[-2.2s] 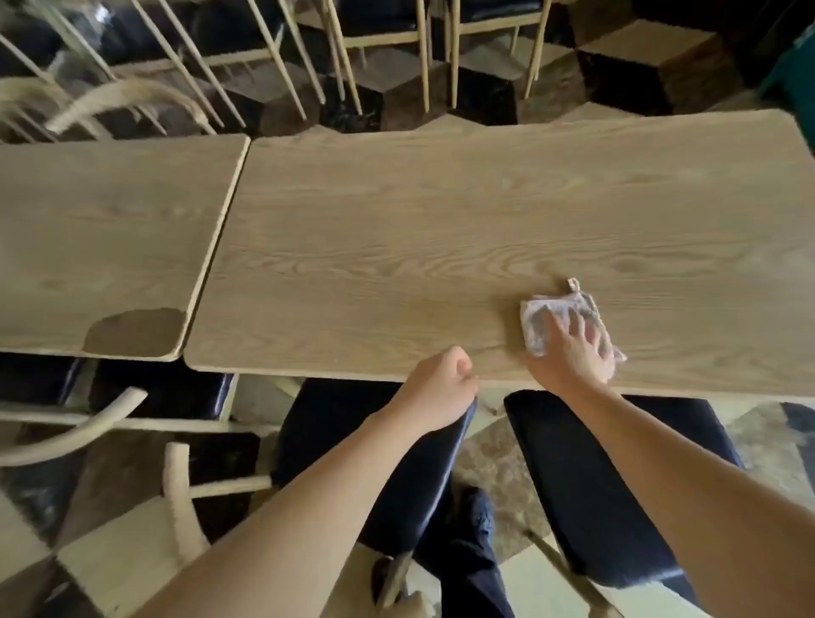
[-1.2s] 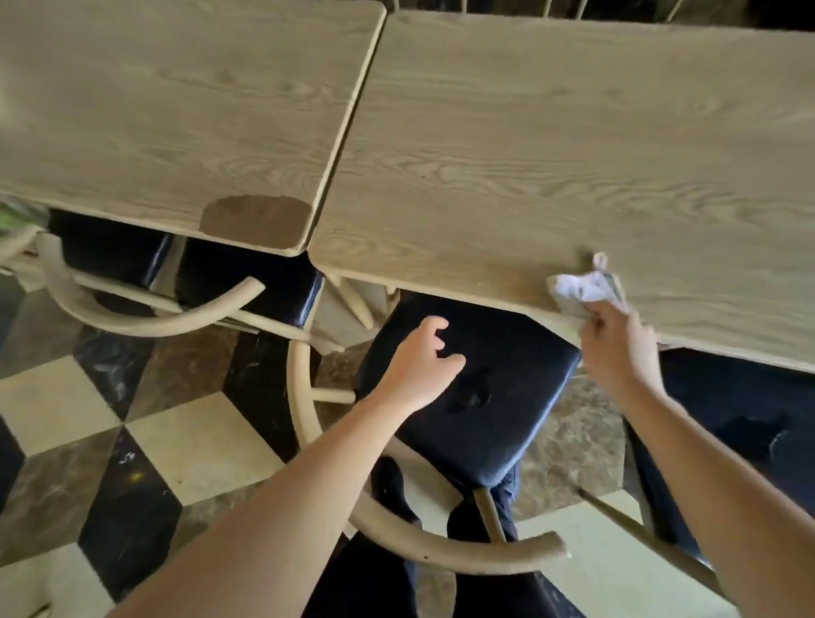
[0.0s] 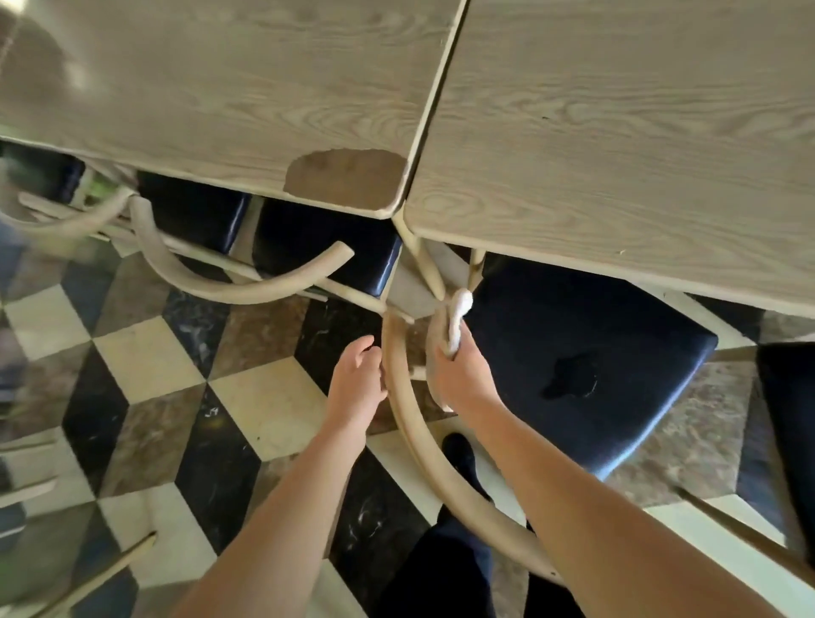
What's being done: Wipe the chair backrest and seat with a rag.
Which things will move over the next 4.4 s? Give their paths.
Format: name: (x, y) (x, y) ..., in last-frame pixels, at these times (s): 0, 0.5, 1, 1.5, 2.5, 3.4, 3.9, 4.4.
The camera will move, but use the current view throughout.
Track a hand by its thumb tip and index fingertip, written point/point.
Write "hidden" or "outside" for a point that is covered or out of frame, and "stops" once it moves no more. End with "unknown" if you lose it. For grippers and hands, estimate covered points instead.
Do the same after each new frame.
pale cloth rag: (447, 334) (426, 426) (644, 565) (567, 568) (451, 489) (541, 531) (412, 354) hidden
left hand: (375, 349)/(376, 333) (419, 365)/(405, 349) (514, 550)/(474, 497) (437, 523)/(422, 484) (385, 466)/(391, 446) (436, 430)/(409, 381) (404, 348)/(397, 306) (403, 348)/(403, 307)
right hand: (434, 339)/(439, 313) (408, 452)/(417, 396) (698, 597)/(630, 547) outside/(541, 558) (504, 574)/(465, 556) (538, 535)/(508, 509) (420, 404)/(413, 343) (389, 382)/(389, 369)

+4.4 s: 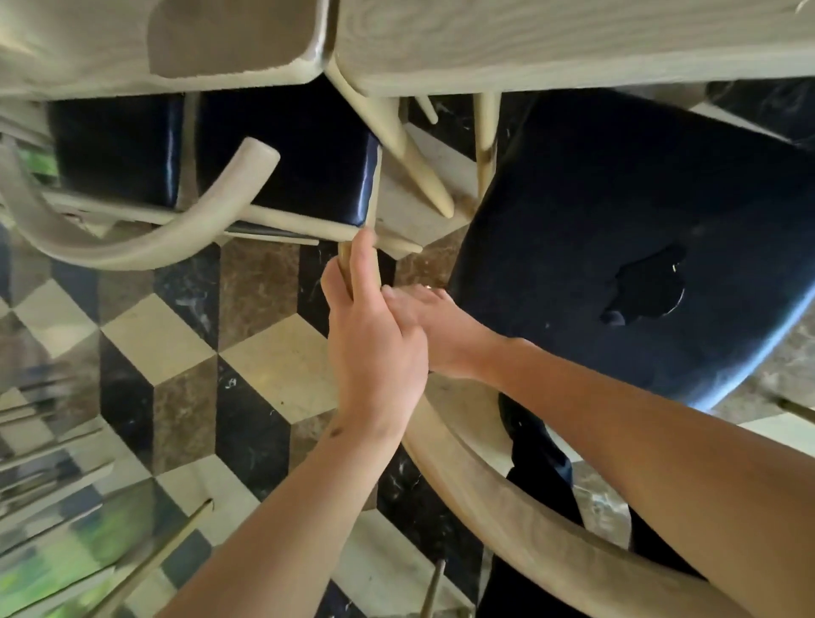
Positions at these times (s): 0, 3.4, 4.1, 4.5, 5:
pale cloth rag: hidden (712, 496) (637, 135) (572, 139) outside
left hand: (380, 293)/(363, 225) outside/(741, 457) (565, 258)/(563, 212) (565, 280)/(559, 230) (567, 272)/(569, 219)
right hand: (379, 342)/(373, 324) (697, 521)/(666, 480) (624, 163)/(645, 115) (521, 187)/(532, 136) (775, 235)/(810, 191)

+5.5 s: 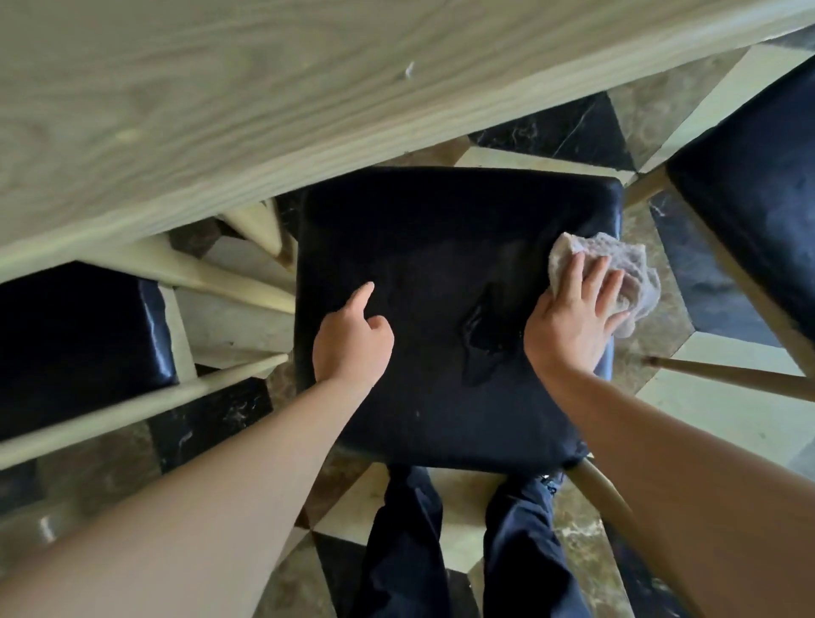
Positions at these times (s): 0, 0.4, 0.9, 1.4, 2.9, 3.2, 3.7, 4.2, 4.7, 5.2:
pale cloth rag: (604, 276) (405, 239) (359, 423) (407, 227) (555, 241) (447, 406) (534, 355) (550, 390) (586, 287) (594, 289)
left hand: (367, 319)/(367, 281) (304, 244)/(315, 246) (320, 241)/(334, 245) (336, 251)/(337, 244) (363, 313)/(366, 270) (389, 349)/(399, 291) (416, 355)/(426, 301) (460, 381)/(480, 324) (516, 398)/(513, 345) (494, 417)/(478, 361)
right hand: (552, 297)/(582, 256) (373, 296)/(367, 250) (401, 480)/(350, 465) (444, 266)/(411, 253) (545, 300)/(532, 247) (485, 464)/(435, 432) (616, 361)/(542, 364) (619, 430)/(560, 423) (657, 326)/(591, 315) (619, 368)/(571, 319)

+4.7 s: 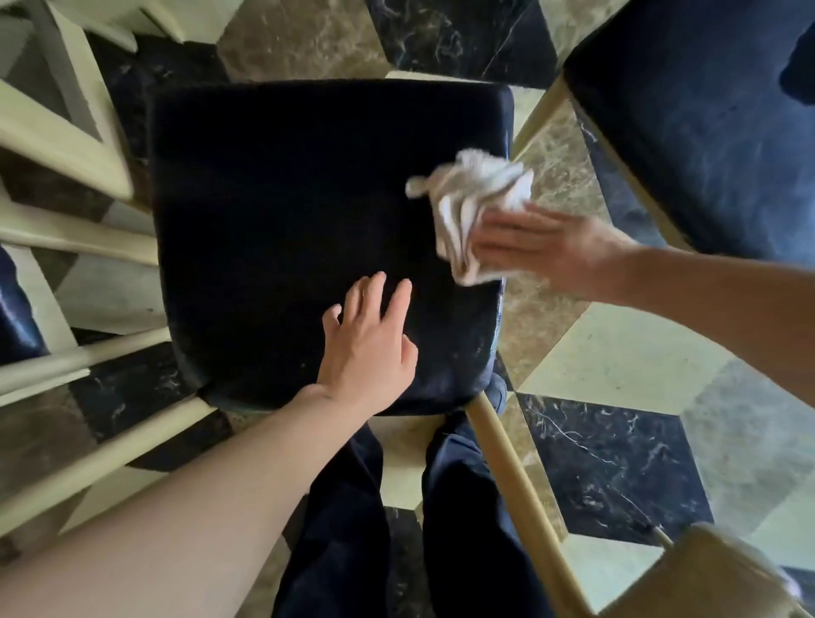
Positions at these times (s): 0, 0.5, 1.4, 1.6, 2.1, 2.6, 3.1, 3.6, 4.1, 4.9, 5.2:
pale cloth rag: (475, 213) (479, 213) (449, 345) (478, 334) outside hidden outside outside outside outside outside
left hand: (402, 337)/(400, 282) (380, 358)/(365, 301) (415, 357)/(416, 335) (451, 302)/(453, 289) outside unknown
right hand: (550, 251)/(478, 243) (510, 297)/(456, 248) (463, 374)/(435, 338) (476, 360)/(449, 348) outside unknown

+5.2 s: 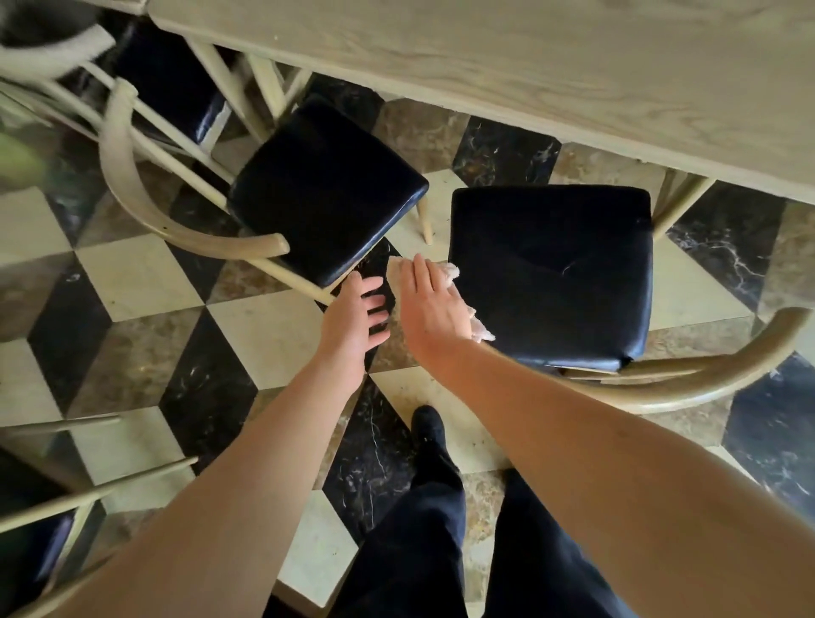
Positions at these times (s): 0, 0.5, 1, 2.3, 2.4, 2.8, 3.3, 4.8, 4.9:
pale cloth rag: (433, 293) (532, 373) (649, 391) (471, 335) (466, 344) (453, 347) hidden (473, 180) (482, 183)
left hand: (357, 280)/(384, 281) (431, 314)/(445, 314) (438, 313)/(412, 299) (454, 278)/(460, 264) (455, 279)/(461, 268) (456, 276)/(460, 262) (457, 272)/(454, 255) (483, 305)/(478, 284) (471, 291)/(471, 274)
right hand: (415, 310)/(410, 257) (555, 419)/(522, 363) (653, 394)/(627, 357) (462, 343)/(436, 326) (458, 351)/(439, 332) (452, 361)/(443, 341) (444, 343)/(441, 340) (479, 202)/(467, 182) (473, 210)/(463, 189)

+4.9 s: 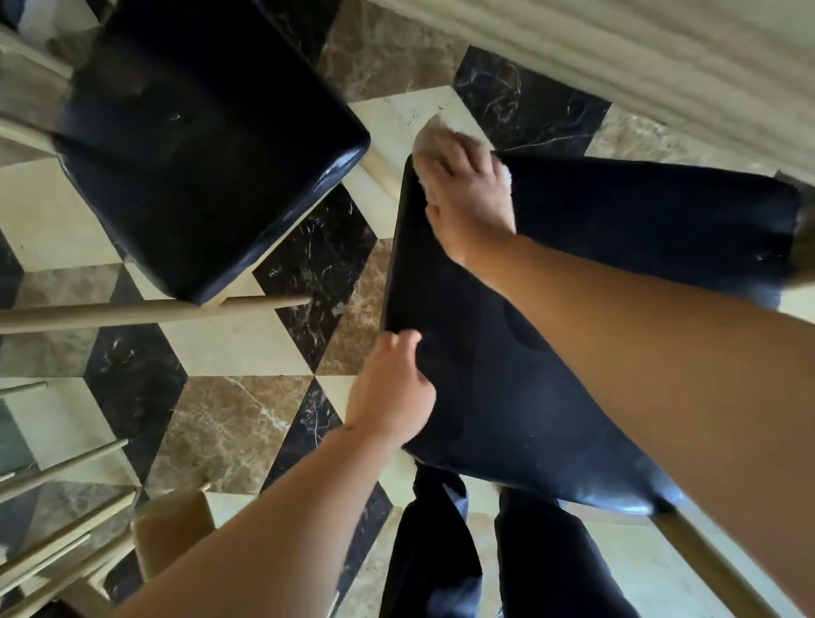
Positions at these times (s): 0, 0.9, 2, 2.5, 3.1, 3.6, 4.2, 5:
pale cloth rag: (456, 150) (489, 493) (505, 182) (723, 292) (532, 352) (640, 336) (582, 393) (729, 301)
left hand: (404, 370)/(415, 327) (458, 291)/(452, 245) (455, 290)/(451, 246) (455, 289)/(452, 243) (459, 289)/(454, 243) (458, 289)/(454, 241) (457, 290)/(454, 242) (605, 366)/(615, 318)
right hand: (434, 205)/(419, 159) (507, 519)/(489, 539) (472, 240)/(459, 192) (658, 333)/(680, 281) (541, 412)/(497, 378) (681, 379)/(619, 364) (622, 438)/(567, 436) (721, 353)/(696, 316)

